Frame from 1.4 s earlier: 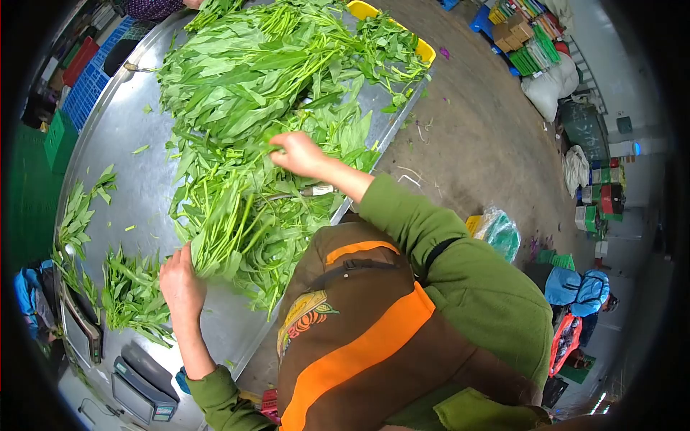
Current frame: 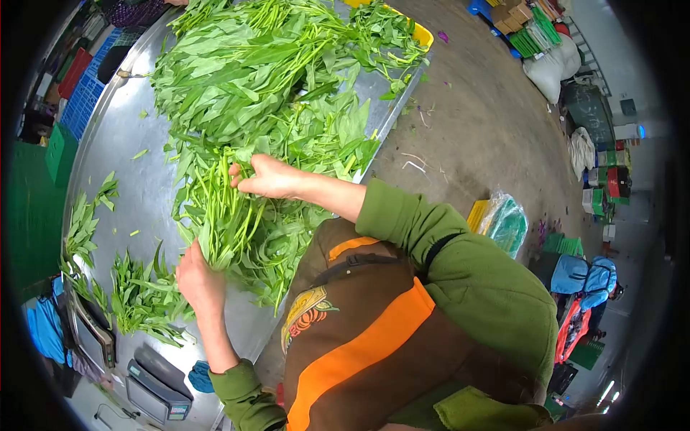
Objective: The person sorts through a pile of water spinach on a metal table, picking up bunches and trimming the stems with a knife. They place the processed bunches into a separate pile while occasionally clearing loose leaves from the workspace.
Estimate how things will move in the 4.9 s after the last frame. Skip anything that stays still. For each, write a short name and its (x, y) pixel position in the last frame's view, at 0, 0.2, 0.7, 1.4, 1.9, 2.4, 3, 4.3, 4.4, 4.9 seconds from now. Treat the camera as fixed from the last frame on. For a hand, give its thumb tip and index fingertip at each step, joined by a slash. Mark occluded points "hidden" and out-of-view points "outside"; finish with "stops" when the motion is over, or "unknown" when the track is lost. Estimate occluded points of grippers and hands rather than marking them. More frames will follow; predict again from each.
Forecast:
bunch of water spinach: (224, 221) (219, 211) (221, 209) (235, 202) (232, 215) (229, 219) (237, 223) (203, 231) (211, 232) (212, 268)
handful of loose spinach leaves: hidden hidden hidden hidden hidden (230, 159) (287, 146) (278, 97) (266, 142) (229, 157)
left hand: (212, 266)/(194, 239) (210, 259)/(191, 233) (206, 254)/(194, 230) (218, 246)/(203, 222) (213, 258)/(198, 235) (205, 255)/(196, 228) (199, 264)/(196, 239) (204, 271)/(188, 249) (217, 279)/(202, 257) (226, 313)/(211, 284)
right hand: (240, 186)/(233, 175) (232, 196)/(228, 176) (235, 222)/(234, 201) (246, 171)/(243, 164) (266, 203)/(269, 194) (246, 193)/(244, 176) (264, 143)/(267, 153) (276, 112)/(271, 107) (249, 160)/(241, 159) (232, 194)/(223, 179)

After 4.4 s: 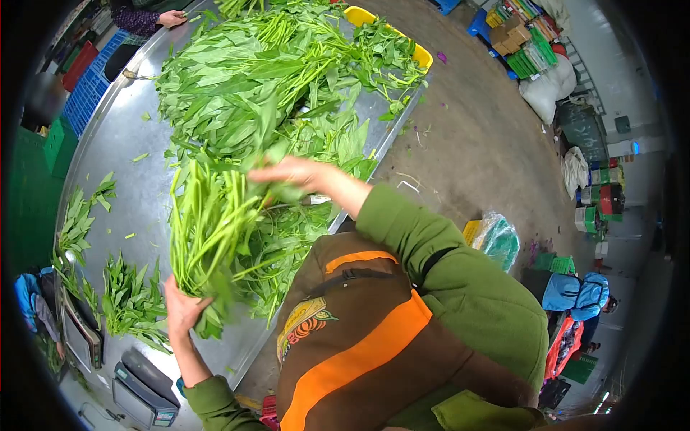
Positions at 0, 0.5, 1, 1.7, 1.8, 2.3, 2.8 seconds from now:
bunch of water spinach: (209, 246) (209, 281) (189, 308) (192, 319) (196, 320) (267, 359) (292, 352)
handful of loose spinach leaves: (270, 162) (234, 174) (237, 200) hidden hidden hidden hidden
left hand: (214, 293)/(199, 269) (221, 326)/(206, 297) (211, 348)/(197, 317) (209, 353)/(202, 323) (210, 353)/(204, 321) (283, 370)/(263, 332) (299, 380)/(281, 349)
right hand: (252, 178)/(244, 176) (234, 211)/(226, 195) (264, 226)/(242, 199) (216, 208)/(213, 178) (214, 268)/(196, 239) (241, 358)/(189, 331) (344, 312)/(327, 314)

